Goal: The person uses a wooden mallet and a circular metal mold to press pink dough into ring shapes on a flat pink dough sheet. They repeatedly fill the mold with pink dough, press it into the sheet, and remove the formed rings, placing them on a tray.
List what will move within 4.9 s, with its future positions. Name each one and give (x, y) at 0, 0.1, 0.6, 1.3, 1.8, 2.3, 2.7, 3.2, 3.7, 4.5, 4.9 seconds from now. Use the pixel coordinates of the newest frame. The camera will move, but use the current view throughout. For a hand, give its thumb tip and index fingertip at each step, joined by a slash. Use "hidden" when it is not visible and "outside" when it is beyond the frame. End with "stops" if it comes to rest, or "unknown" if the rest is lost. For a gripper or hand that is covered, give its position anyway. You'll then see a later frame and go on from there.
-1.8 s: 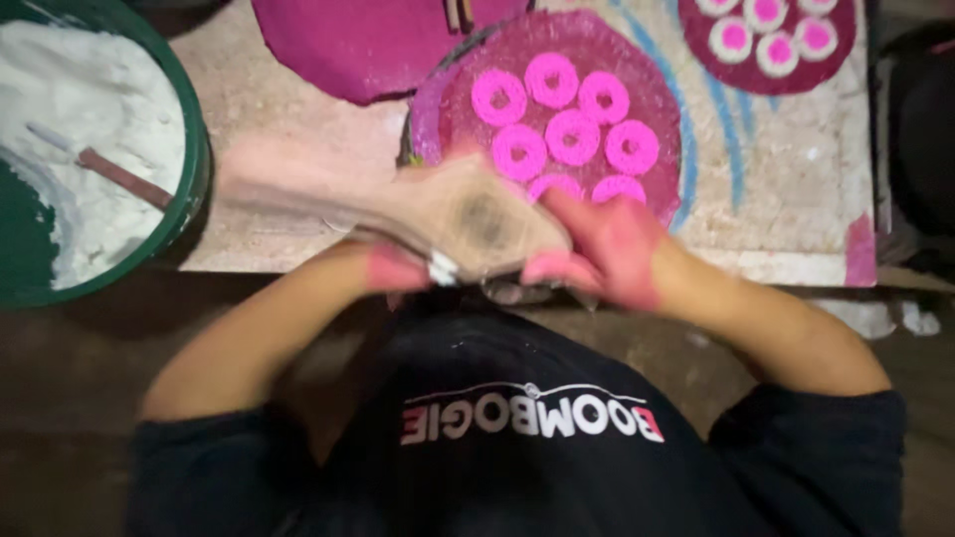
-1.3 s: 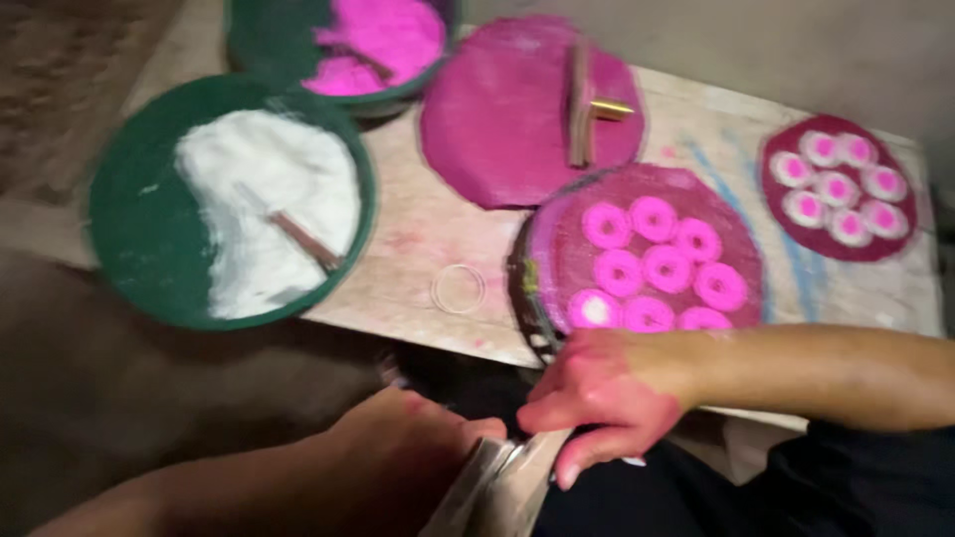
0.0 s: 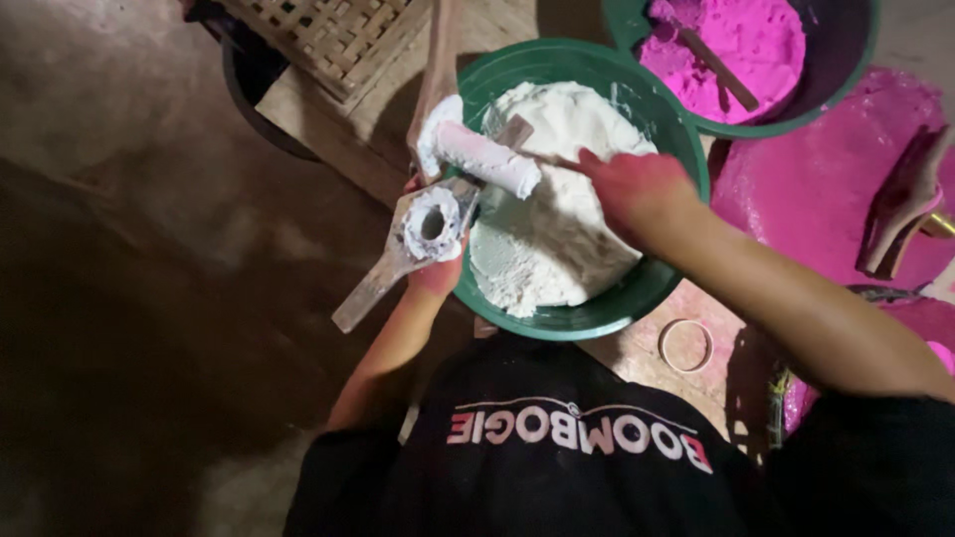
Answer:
wooden dough press with brass nozzle: (436, 201) (432, 198) (436, 196) (492, 185) (506, 187) (476, 128) (483, 113) (504, 134) (500, 182) (505, 204) (517, 214)
wooden-handled spatula with white-coated blade: (564, 163) (539, 136) (500, 224) (627, 221) (588, 203) (636, 168) (564, 206) (602, 211) (577, 218) (608, 219) (575, 212)
left hand: (467, 213)/(439, 177) (467, 210)/(434, 173) (467, 206)/(439, 168) (510, 199)/(492, 138) (522, 193)/(508, 144) (501, 149)/(473, 104) (502, 154)/(482, 75) (517, 154)/(488, 59) (519, 198)/(526, 160) (522, 225)/(523, 178) (538, 243)/(533, 179)
right hand: (616, 193)/(593, 162) (560, 166)/(548, 136) (534, 247)/(531, 238) (692, 247)/(647, 226) (666, 221)/(617, 195) (668, 240)/(672, 179) (596, 248)/(588, 202) (635, 240)/(612, 212) (650, 253)/(629, 228) (713, 252)/(660, 223) (589, 269)/(576, 235)

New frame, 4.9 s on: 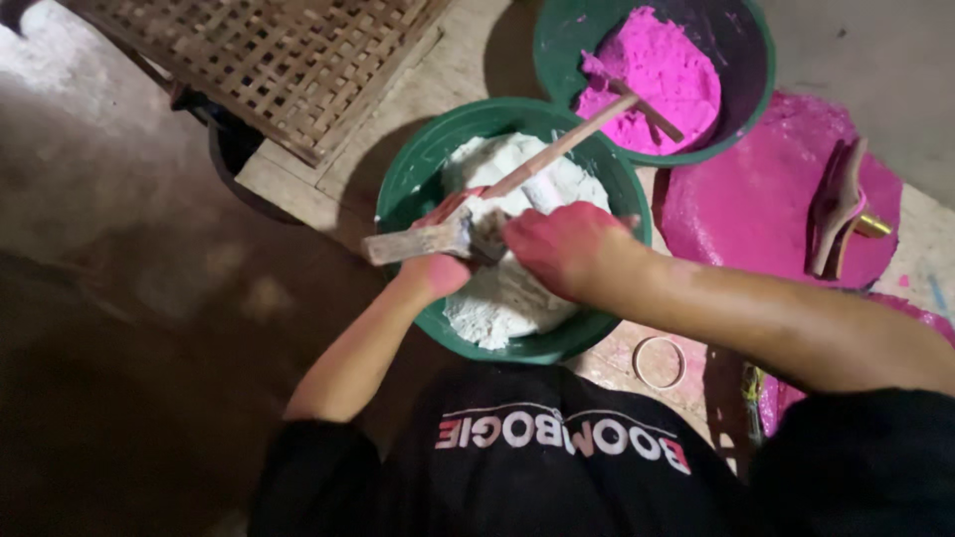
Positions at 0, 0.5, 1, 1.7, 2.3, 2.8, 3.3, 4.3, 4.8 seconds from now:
wooden dough press with brass nozzle: (475, 221) (453, 153) (455, 141) (434, 136) (769, 419) outside outside outside (906, 398)
wooden-handled spatula with white-coated blade: (522, 211) (496, 212) (502, 215) (509, 250) stops
round tray of pink dough rings: (851, 380) (851, 380) (851, 380) (851, 380) (851, 380) (851, 380) (929, 452) (891, 405) (891, 405)
left hand: (497, 245)/(485, 189) (465, 159)/(425, 108) (473, 152)/(406, 77) (453, 197)/(451, 183) (716, 430)/(743, 386) (911, 495)/outside (734, 429)/(728, 363) (928, 321)/outside (868, 272)/(894, 288)
right hand: (537, 257)/(524, 230) (528, 248)/(509, 205) (534, 247)/(522, 209) (562, 266)/(551, 221) (881, 489)/(910, 491) outside outside outside/(915, 493) (943, 452)/(877, 459)

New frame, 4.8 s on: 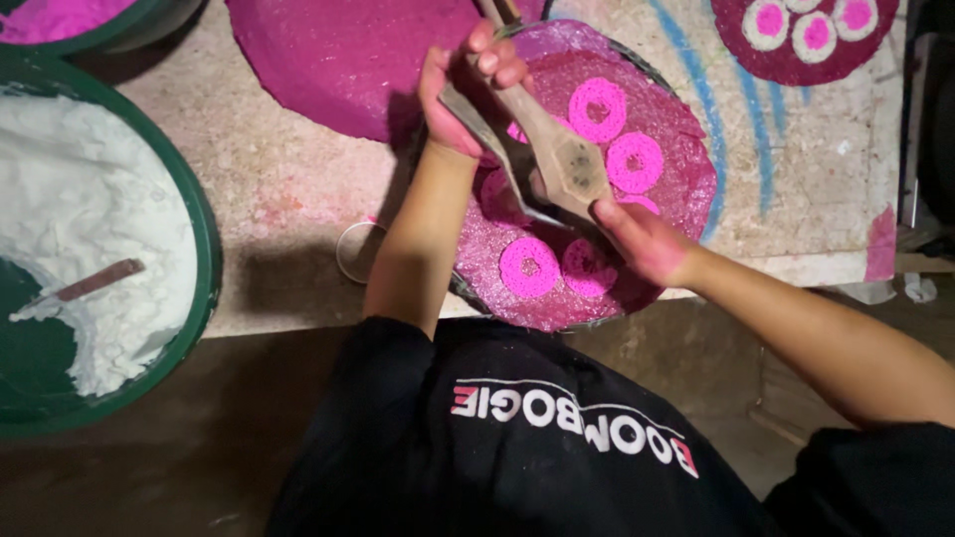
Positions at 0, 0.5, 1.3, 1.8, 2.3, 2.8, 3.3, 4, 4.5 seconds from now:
wooden dough press with brass nozzle: (557, 169) (594, 206) (591, 202) (662, 201) (656, 191) (632, 158) (629, 127) (597, 96) (652, 74)
left hand: (444, 50)/(475, 55) (487, 104)/(515, 84) (499, 82)/(522, 93) (584, 87)/(598, 97) (584, 67)/(601, 83) (551, 39)/(564, 59) outside outside/(519, 12) outside
right hand: (605, 202)/(585, 228) (655, 231)/(612, 271) (637, 232)/(611, 249) (704, 236)/(692, 276) (695, 221)/(673, 259) (669, 187)/(658, 212) (674, 153)/(644, 189) (636, 123)/(633, 141) (690, 101)/(686, 135)

